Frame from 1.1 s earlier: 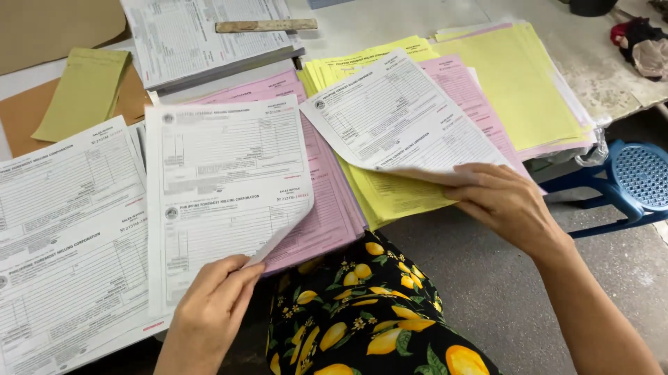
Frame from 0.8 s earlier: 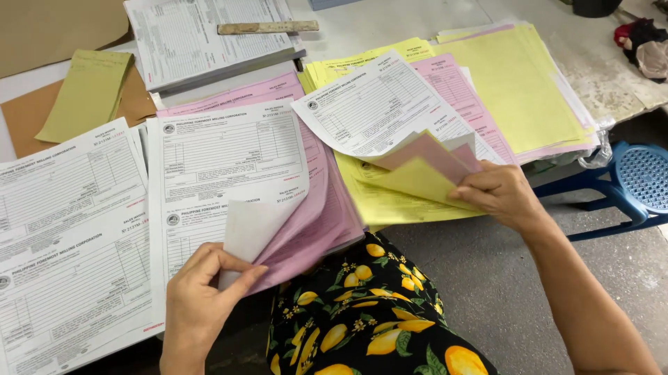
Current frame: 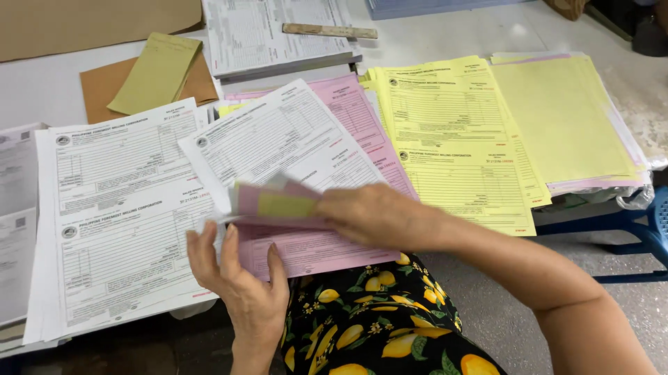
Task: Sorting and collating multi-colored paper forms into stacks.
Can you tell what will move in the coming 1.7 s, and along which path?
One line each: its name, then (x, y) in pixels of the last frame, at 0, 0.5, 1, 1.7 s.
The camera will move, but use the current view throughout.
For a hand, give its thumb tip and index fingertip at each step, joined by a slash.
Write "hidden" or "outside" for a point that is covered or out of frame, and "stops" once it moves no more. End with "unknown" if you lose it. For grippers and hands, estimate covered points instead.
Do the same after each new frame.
bunch of collated white, pink and yellow forms: (294, 161) (519, 52) (445, 148) (512, 60)
left hand: (281, 244)/(240, 233) (338, 280)/(324, 231) (330, 279)/(324, 231) (350, 127)/(282, 76)
right hand: (337, 224)/(317, 213) (588, 101)/(576, 97) (461, 242)/(470, 228) (667, 30)/(664, 32)

